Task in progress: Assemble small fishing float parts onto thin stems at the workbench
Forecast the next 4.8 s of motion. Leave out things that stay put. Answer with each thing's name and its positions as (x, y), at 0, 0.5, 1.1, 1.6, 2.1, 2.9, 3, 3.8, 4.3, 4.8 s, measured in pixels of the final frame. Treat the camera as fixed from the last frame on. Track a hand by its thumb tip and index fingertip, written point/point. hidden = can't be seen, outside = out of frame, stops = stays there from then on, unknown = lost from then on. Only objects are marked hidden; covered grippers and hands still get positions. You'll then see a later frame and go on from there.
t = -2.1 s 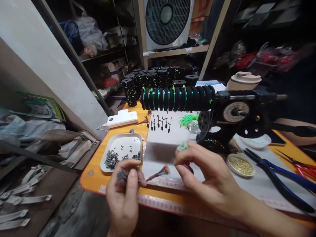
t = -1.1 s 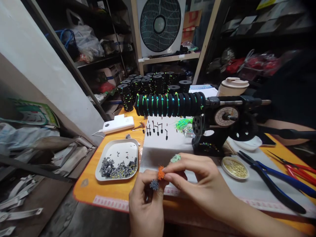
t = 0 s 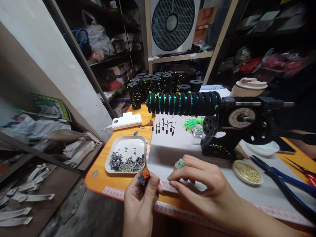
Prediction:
orange-tipped wire bundle: (146, 175) (146, 176) (154, 169) (159, 170) (163, 172) stops
grey-tipped wire bundle: (141, 179) (143, 181) (149, 173) (157, 171) (157, 174) (155, 195) (157, 194) (98, 194) (142, 171) (164, 180)
green-tipped wire bundle: (180, 164) (180, 164) (185, 155) (185, 155) (181, 159) (176, 166) (177, 166) (184, 162) (185, 165) (181, 162)
left hand: (158, 176)/(157, 183) (158, 175)/(157, 179) (152, 169)/(152, 167) (163, 172)/(164, 176) (166, 175)/(164, 183) (154, 190)/(158, 189) (154, 190)/(158, 189) (121, 180)/(116, 188) (147, 175)/(150, 182) (170, 181)/(171, 186)
right hand: (177, 179)/(171, 186) (175, 178)/(170, 184) (184, 171)/(182, 176) (175, 171)/(171, 177) (175, 172)/(171, 182) (174, 181)/(170, 190) (173, 181)/(169, 190) (179, 180)/(175, 185) (173, 181)/(167, 185) (174, 180)/(171, 186)

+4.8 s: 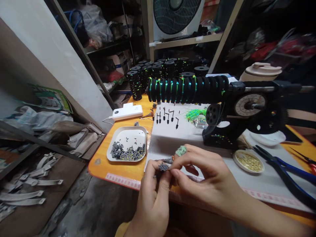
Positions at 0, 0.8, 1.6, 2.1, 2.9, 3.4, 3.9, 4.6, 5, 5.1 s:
grey-tipped wire bundle: (163, 167) (146, 169) (153, 169) (102, 180) (124, 136) (133, 137) (135, 144) (140, 162) (142, 162) (143, 159)
green-tipped wire bundle: (181, 151) (176, 155) (179, 155) (185, 155) (184, 152) (183, 148) (182, 147) (178, 157) stops
left hand: (170, 168)/(171, 173) (153, 167)/(153, 181) (159, 168)/(158, 179) (122, 173)/(123, 177) (126, 139)/(128, 142) (134, 141)/(137, 144) (141, 146)/(141, 146) (169, 169)/(161, 167) (168, 170)/(161, 170) (165, 169)/(158, 168)
right hand: (174, 168)/(171, 173) (173, 169)/(167, 173) (172, 170)/(166, 172) (178, 173)/(172, 178) (177, 169)/(171, 173) (175, 162)/(170, 167) (176, 163)/(171, 168) (184, 183)/(192, 191) stops

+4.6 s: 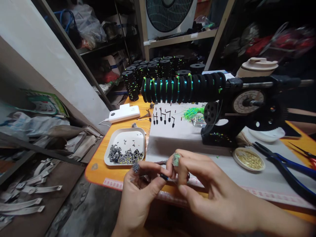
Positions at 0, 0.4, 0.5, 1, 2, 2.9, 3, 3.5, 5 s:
grey-tipped wire bundle: (136, 168) (138, 167) (140, 164) (144, 164) (149, 169) (146, 167) (146, 167) (145, 166) (142, 163)
green-tipped wire bundle: (176, 160) (174, 162) (175, 161) (176, 160) (185, 156) (175, 160) (175, 161) (175, 161) (181, 144)
small black float holder: (164, 176) (164, 174) (161, 173) (158, 169) hidden (166, 175) (166, 175) (166, 176) (169, 166)
left hand: (168, 174)/(159, 171) (166, 175)/(159, 174) (163, 174)/(156, 173) (160, 172)/(158, 159) (174, 173)/(169, 168) (167, 172)/(167, 172) (167, 173)/(167, 173) (167, 173)/(167, 173) (167, 166)/(162, 151)
right hand: (183, 188)/(191, 197) (182, 190)/(190, 196) (181, 189)/(191, 195) (181, 187)/(192, 195) (184, 184)/(196, 191) (182, 187)/(188, 192) (183, 188)/(188, 193) (182, 187)/(188, 192) (177, 163)/(170, 166)

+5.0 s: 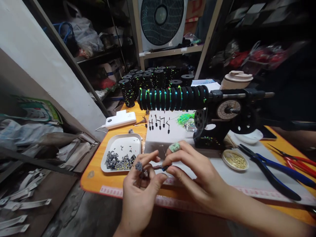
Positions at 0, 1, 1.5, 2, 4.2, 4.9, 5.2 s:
grey-tipped wire bundle: (139, 167) (135, 189) hidden hidden outside (148, 232) (129, 195)
green-tipped wire bundle: (174, 147) (173, 159) hidden hidden hidden hidden (164, 172)
blue and black pliers: (263, 165) (263, 165) (255, 153) (259, 147) hidden (265, 158) (273, 168)
left hand: (163, 169)/(158, 155) (167, 184)/(165, 179) unknown
right hand: (172, 166)/(165, 168) (165, 180)/(164, 181) (254, 175)/(265, 152) (276, 166)/(273, 152) unknown

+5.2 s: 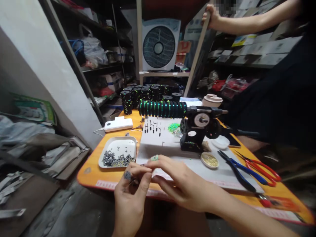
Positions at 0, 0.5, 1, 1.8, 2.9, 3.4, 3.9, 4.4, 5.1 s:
grey-tipped wire bundle: (128, 175) (142, 157) (150, 161) (142, 161) (114, 166) (139, 162) (135, 165) (131, 168) (139, 175)
green-tipped wire bundle: (155, 158) (159, 145) (161, 147) (160, 153) (163, 150) (160, 143) (174, 125) (166, 139) (154, 160)
small black float holder: hidden hidden hidden hidden hidden hidden (157, 146) (163, 138) (162, 141)
left hand: (149, 172)/(149, 176) (146, 158)/(148, 164) (153, 161)/(152, 165) (148, 162)/(147, 171) (130, 161)/(129, 162) (153, 159)/(154, 155) unknown
right hand: (159, 181)/(146, 172) (154, 156)/(152, 162) (158, 158)/(156, 164) (158, 161)/(155, 167) (159, 163)/(155, 166) (158, 156)/(156, 161) (168, 136)/(163, 133) (166, 137)/(167, 146) (158, 169)/(151, 168)

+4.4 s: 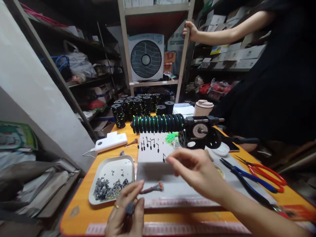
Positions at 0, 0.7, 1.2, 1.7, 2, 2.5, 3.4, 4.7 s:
orange-tipped wire bundle: (154, 188) (154, 188) (154, 183) (155, 185) (156, 188) (155, 191) (158, 197) (136, 201)
grey-tipped wire bundle: (130, 209) (140, 213) (143, 200) (146, 188) (149, 192) (149, 195) (151, 197) (130, 204)
green-tipped wire bundle: (167, 161) (157, 190) (163, 177) (168, 166) (167, 169) (165, 169) (165, 174) (167, 169)
left hand: (143, 195)/(143, 189) (153, 210)/(152, 220) (153, 185)/(157, 190) (158, 184)/(155, 187) (160, 189)/(159, 188) (159, 191)/(159, 195) (163, 195)/(165, 202) (146, 194)/(147, 207)
right hand: (168, 160)/(170, 169) (164, 205)/(154, 203) (172, 179)/(168, 182) (162, 181)/(158, 183) (164, 186)/(164, 191) (164, 186)/(167, 195) (165, 194)/(167, 200) (166, 185)/(163, 193)

